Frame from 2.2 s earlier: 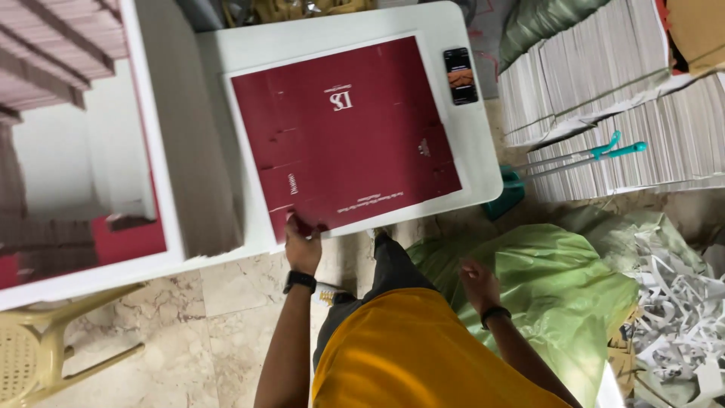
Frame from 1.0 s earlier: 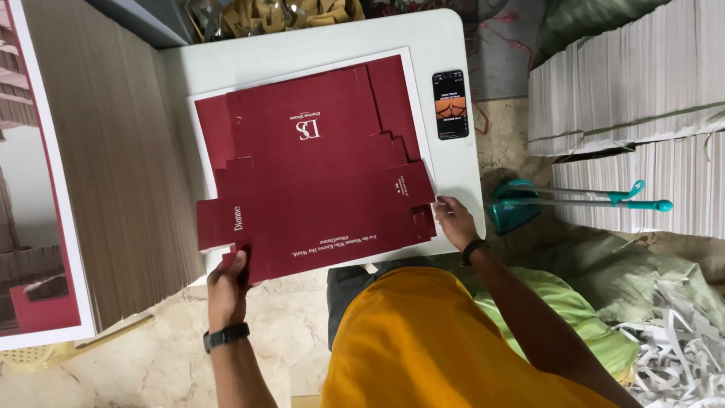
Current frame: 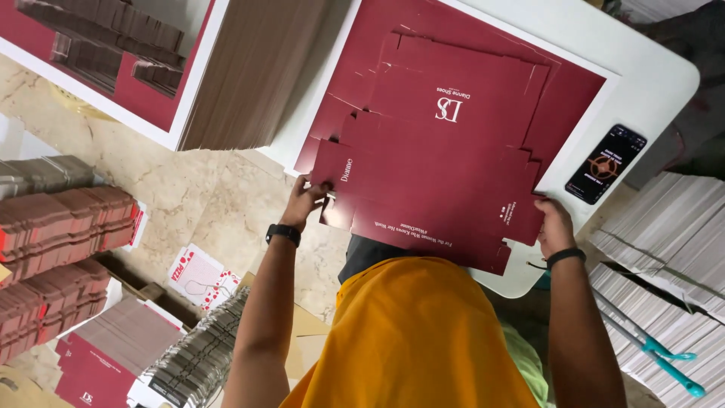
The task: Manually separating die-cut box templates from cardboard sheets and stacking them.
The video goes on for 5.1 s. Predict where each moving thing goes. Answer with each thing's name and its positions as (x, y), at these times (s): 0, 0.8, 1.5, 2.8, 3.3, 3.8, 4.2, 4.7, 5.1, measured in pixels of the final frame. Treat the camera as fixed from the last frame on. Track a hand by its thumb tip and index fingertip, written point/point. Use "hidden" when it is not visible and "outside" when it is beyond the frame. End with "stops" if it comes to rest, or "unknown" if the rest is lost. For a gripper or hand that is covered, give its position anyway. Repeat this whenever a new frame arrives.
bundle of maroon die-cut box templates: (436, 153) (458, 138) (471, 189) (259, 320) (176, 300) outside outside outside (64, 402)
left hand: (330, 185)/(322, 178) (336, 180)/(321, 189) (307, 181)/(307, 158) (170, 346)/(176, 348) outside/(150, 406) outside outside outside outside
right hand: (531, 193)/(533, 194) (572, 209)/(563, 208) (584, 218)/(594, 208) unknown

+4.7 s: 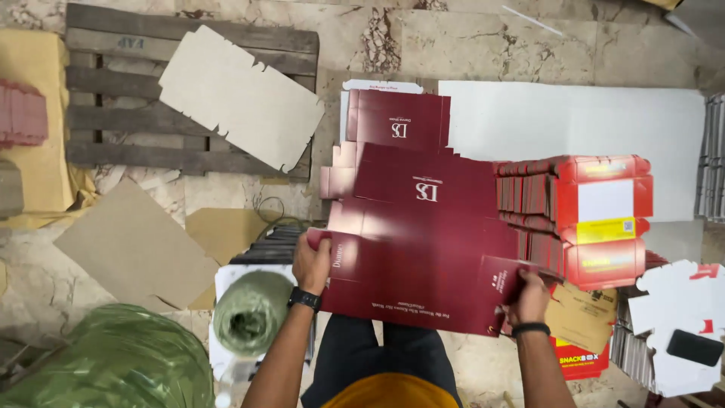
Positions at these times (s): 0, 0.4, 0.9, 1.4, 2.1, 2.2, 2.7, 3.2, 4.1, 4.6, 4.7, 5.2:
bundle of maroon die-cut box templates: (421, 236) (408, 161) (400, 149) (400, 150) (402, 155) (402, 157) (402, 152) (372, 172) (372, 172) (372, 172) (372, 172) hidden
left hand: (327, 239)/(315, 235) (331, 182)/(317, 180) (326, 195)/(328, 154) (327, 196)/(327, 161) (331, 183)/(325, 182) (330, 185)/(322, 185) (339, 184)/(314, 178) outside outside outside outside outside
right hand: (521, 271)/(523, 273) (481, 188)/(495, 193) (465, 206)/(458, 164) (464, 204)/(460, 166) (466, 190)/(470, 190) (468, 191)/(471, 192) (463, 184)/(477, 171) (462, 310)/(461, 296) (495, 339)/(494, 329) outside outside outside

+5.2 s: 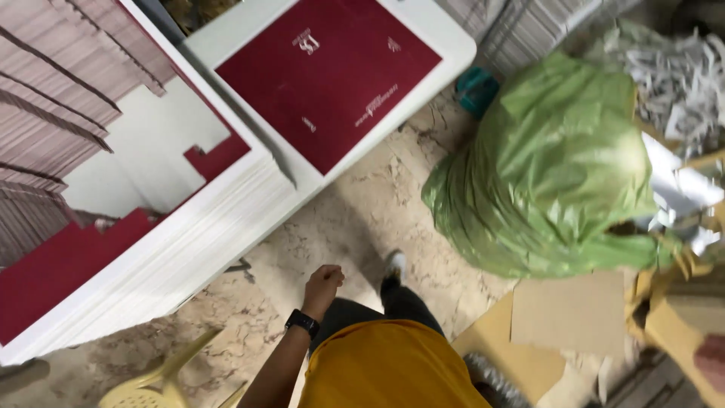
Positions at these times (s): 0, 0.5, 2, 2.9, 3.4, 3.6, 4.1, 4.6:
bundle of white-bordered maroon cardboard sheets: (328, 70) (328, 70) (331, 106) (340, 103) stops
left hand: (341, 271)/(340, 268) (339, 181)/(321, 182) (389, 136)/(389, 150) (406, 114)/(418, 132) (448, 76)/(416, 44) (452, 80)/(414, 50) (445, 81)/(411, 51) (445, 84)/(410, 57)
right hand: (459, 353)/(454, 349) (463, 156)/(464, 157) (411, 82)/(397, 63) (416, 83)/(407, 73) (458, 64)/(457, 79) (459, 62)/(454, 81) (451, 63)/(452, 77) (444, 56)/(450, 70)

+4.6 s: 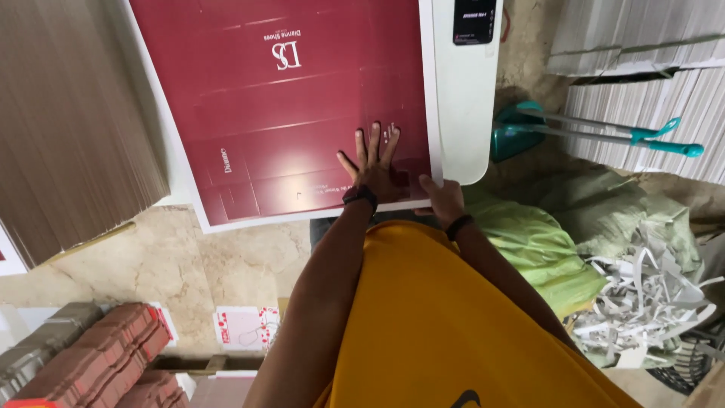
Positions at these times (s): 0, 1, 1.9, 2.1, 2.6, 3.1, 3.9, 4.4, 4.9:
bundle of white-bordered maroon cardboard sheets: (294, 102) (288, 86) (290, 98) (292, 99) (286, 97) (290, 107) (286, 98) (296, 93) (310, 110)
left hand: (405, 191)/(395, 132) (404, 188)/(395, 127) (393, 109)/(343, 54) (393, 109)/(344, 55) (389, 108)/(346, 59) (381, 104)/(348, 59) (385, 105)/(346, 61) (223, 126)/(189, 128) (227, 182)/(208, 184)
right hand: (419, 175)/(421, 184) (419, 175)/(425, 179) (411, 81)/(416, 93) (417, 84)/(424, 86) (394, 93)/(405, 85) (386, 66)/(399, 56) (398, 51)/(415, 42) (413, 64)/(447, 34) (402, 53)/(442, 9)

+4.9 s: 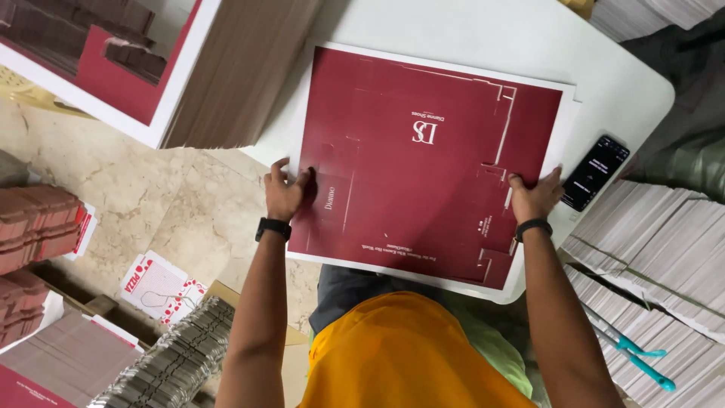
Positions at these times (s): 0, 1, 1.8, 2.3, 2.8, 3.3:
left hand: (308, 172)/(287, 161) (325, 115)/(316, 116) (308, 166)/(301, 160) (307, 179)/(295, 172) (312, 191)/(289, 170) (311, 192)/(296, 182)
right hand: (511, 176)/(558, 169) (359, 116)/(361, 141) (344, 156)/(346, 178) (332, 172)/(335, 191) (309, 191)/(323, 209) (326, 179)/(323, 195)

